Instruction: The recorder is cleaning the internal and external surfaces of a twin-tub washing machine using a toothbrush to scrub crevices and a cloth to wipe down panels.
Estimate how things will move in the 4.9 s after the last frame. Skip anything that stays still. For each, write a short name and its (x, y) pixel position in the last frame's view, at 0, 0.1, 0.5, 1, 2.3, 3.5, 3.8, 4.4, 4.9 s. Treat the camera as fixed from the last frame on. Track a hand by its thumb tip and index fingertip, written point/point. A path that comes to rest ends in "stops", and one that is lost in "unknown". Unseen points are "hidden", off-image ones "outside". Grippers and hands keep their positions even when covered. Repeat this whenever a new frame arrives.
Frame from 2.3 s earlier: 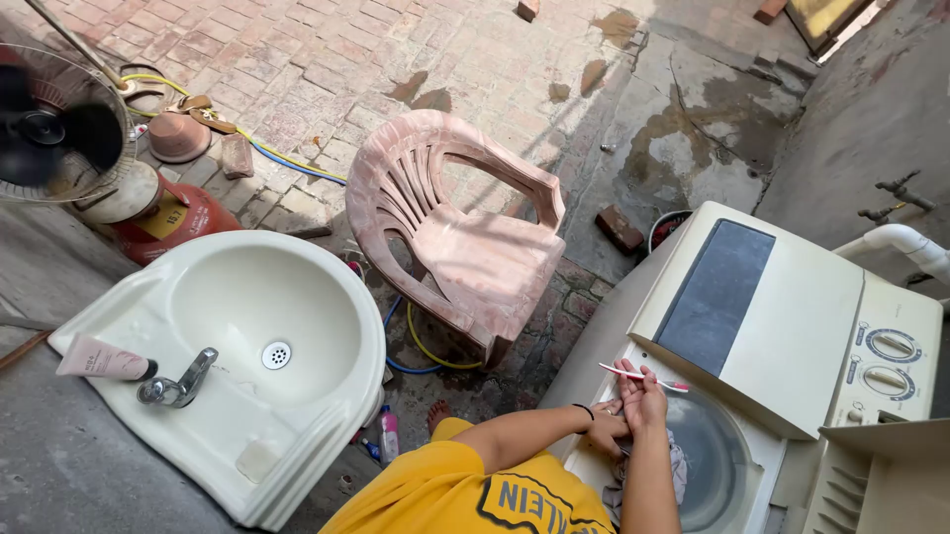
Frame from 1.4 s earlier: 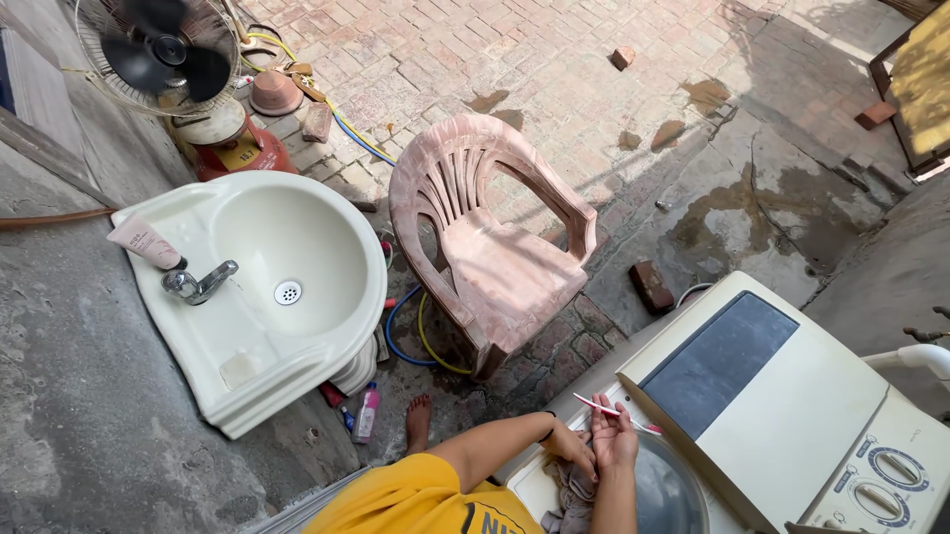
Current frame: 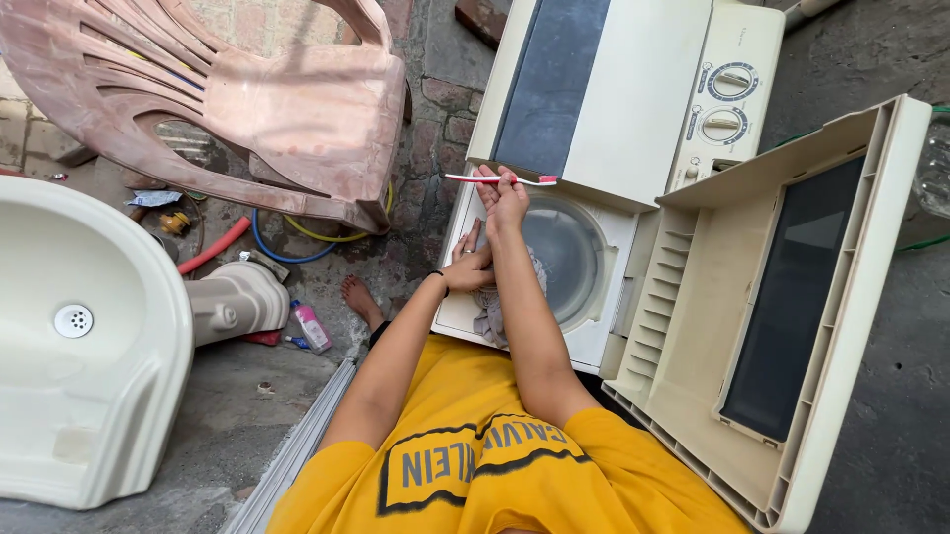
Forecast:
red and white toothbrush: (502, 179) (511, 181) (495, 182) (499, 178) (465, 178) (488, 171) (483, 185) (494, 183) (486, 183)
right hand: (509, 170)/(499, 166) (521, 173)/(512, 173) (501, 171)/(494, 172) (506, 168)/(496, 170) (473, 167)/(467, 168) (492, 165)/(481, 169) (492, 176)/(481, 178) (499, 173)/(490, 174) (500, 174)/(490, 175)

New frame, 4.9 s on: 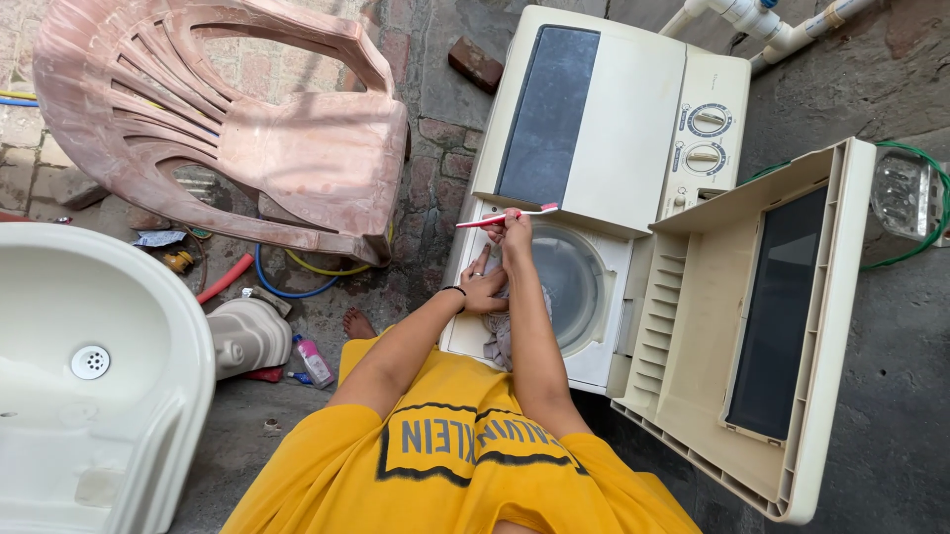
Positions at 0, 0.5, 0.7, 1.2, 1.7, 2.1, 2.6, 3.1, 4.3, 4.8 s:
red and white toothbrush: (508, 217) (559, 207) (553, 213) (532, 210) (537, 216) (513, 201) (523, 217) (554, 220) (549, 215) (546, 218)
left hand: (511, 307)/(517, 264) (511, 311)/(523, 281) (512, 310)/(523, 281) (512, 309)/(525, 280) (512, 310)/(524, 280) (515, 309)/(523, 267) (513, 311)/(524, 270) (514, 310)/(526, 282) stops
right hand: (521, 208)/(512, 209) (563, 215)/(562, 197) (559, 215)/(543, 198) (533, 209)/(525, 199) (537, 212)/(533, 204) (514, 204)/(516, 199) (524, 224)/(526, 214) (553, 220)/(549, 211) (547, 209)/(543, 204) (544, 214)/(540, 208)

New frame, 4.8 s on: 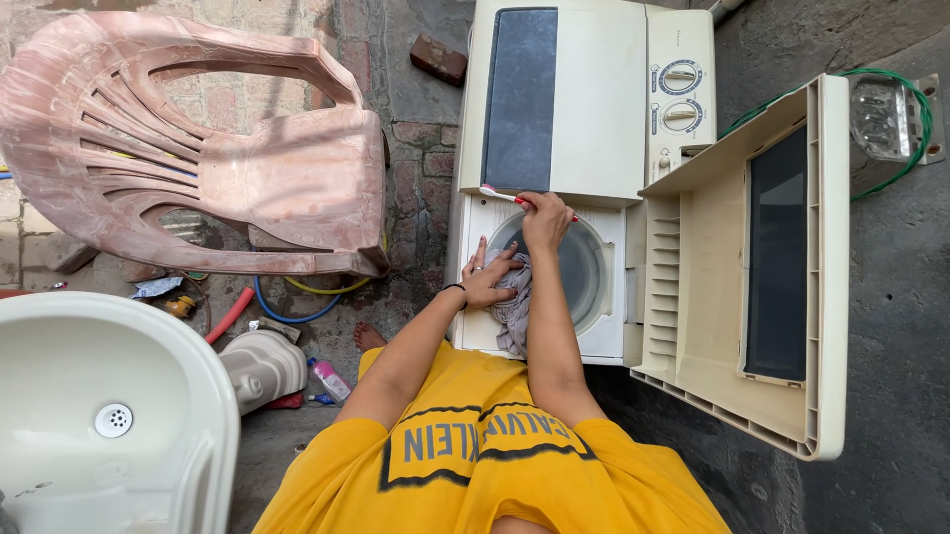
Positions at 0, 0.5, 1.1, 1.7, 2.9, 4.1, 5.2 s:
red and white toothbrush: (527, 203) (533, 207) (576, 215) (550, 207) (579, 207) (542, 223) (555, 212)
right hand: (524, 200)/(520, 195) (531, 203)/(528, 197) (574, 214)/(575, 206) (548, 203)/(547, 200) (581, 204)/(574, 196) (544, 220)/(540, 211) (552, 213)/(554, 205)

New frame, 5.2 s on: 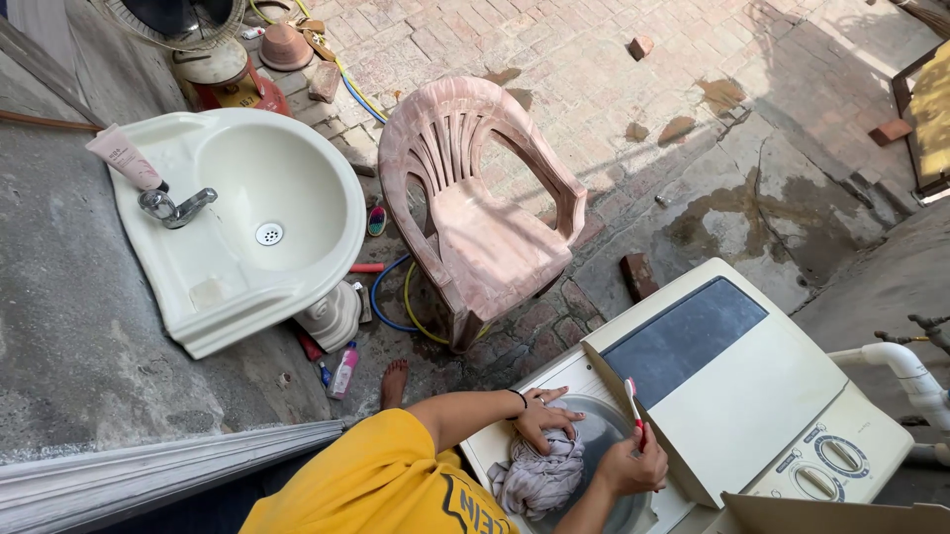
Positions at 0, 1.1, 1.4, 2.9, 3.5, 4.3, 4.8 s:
red and white toothbrush: (640, 426) (648, 458) (623, 460) (626, 412) stops
left hand: (544, 456)/(573, 442) (539, 449)/(570, 438) (534, 449)/(568, 434) (653, 406)/(641, 396) stops
right hand: (637, 423)/(644, 420) (647, 459)/(645, 459) (629, 460)/(633, 455) (632, 400)/(630, 399) (635, 400)/(634, 395) (638, 404)/(629, 398) (628, 398)/(632, 398)

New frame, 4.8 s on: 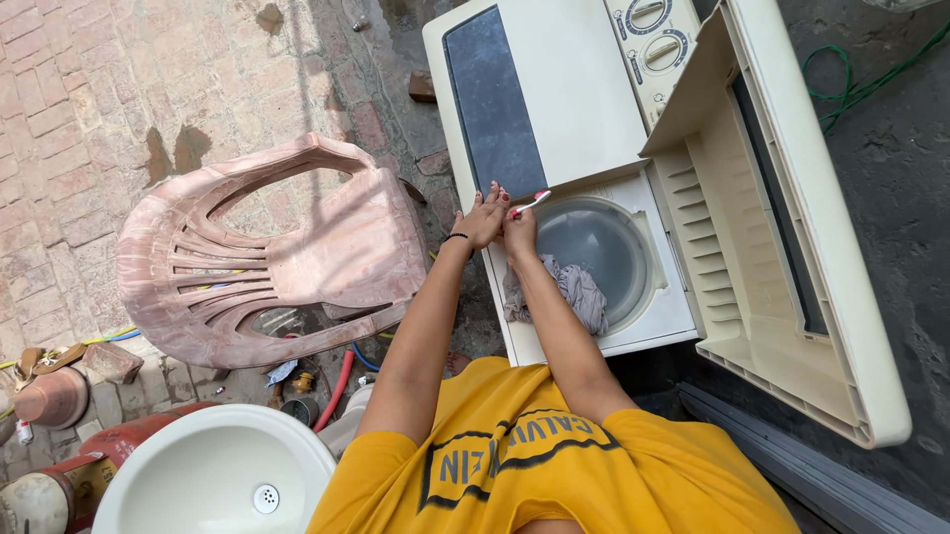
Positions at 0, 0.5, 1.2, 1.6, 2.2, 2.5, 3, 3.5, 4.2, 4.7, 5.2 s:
red and white toothbrush: (514, 214) (493, 223) (503, 215) (515, 212) (514, 212) (510, 208) (488, 236) (523, 200) (533, 215) (524, 207) (511, 208)
left hand: (509, 198)/(506, 191) (509, 197)/(506, 191) (505, 197)/(501, 188) (499, 192)/(499, 185) (502, 195)/(501, 188) (501, 195)/(500, 188) (488, 204)/(488, 191) (493, 296)/(470, 263) (498, 316)/(488, 277) (508, 310)/(488, 271) (485, 288)/(454, 267)
right hand: (500, 208)/(502, 201) (495, 202)/(492, 203) (494, 201)/(486, 204) (503, 206)/(498, 212) (501, 210)/(495, 211) (497, 205)/(488, 207) (480, 235)/(474, 231) (517, 197)/(516, 190) (526, 211)/(537, 208) (522, 211)/(527, 206) (512, 208)/(512, 202)

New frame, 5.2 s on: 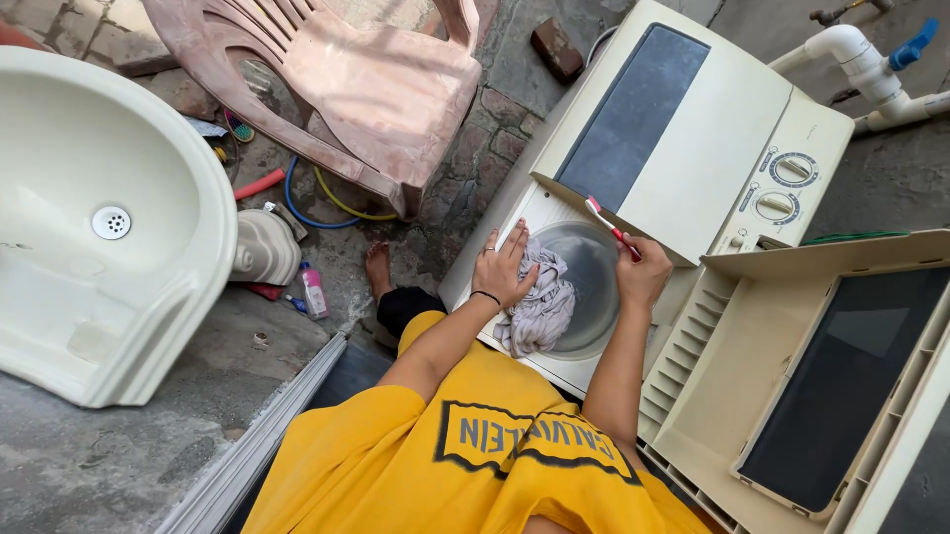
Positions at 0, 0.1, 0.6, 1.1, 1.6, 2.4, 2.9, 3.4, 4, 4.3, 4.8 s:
red and white toothbrush: (622, 239) (617, 244) (607, 219) (615, 231) (596, 228) (587, 215) (576, 217) (610, 232) (599, 218) (609, 228) (623, 242)
left hand: (536, 271)/(525, 232) (535, 269)/(525, 231) (534, 265)/(527, 227) (535, 267)/(528, 226) (535, 271)/(527, 226) (533, 281)/(554, 261) (537, 281)/(557, 260) stops
right hand: (622, 240)/(628, 236) (620, 242)/(623, 238) (614, 223)/(613, 218) (615, 234)/(622, 229) (597, 230)/(602, 224) (589, 216)/(592, 213) (576, 219)/(577, 214) (614, 234)/(613, 229) (604, 223)/(604, 218) (614, 230)/(613, 227) (628, 244)/(628, 241)

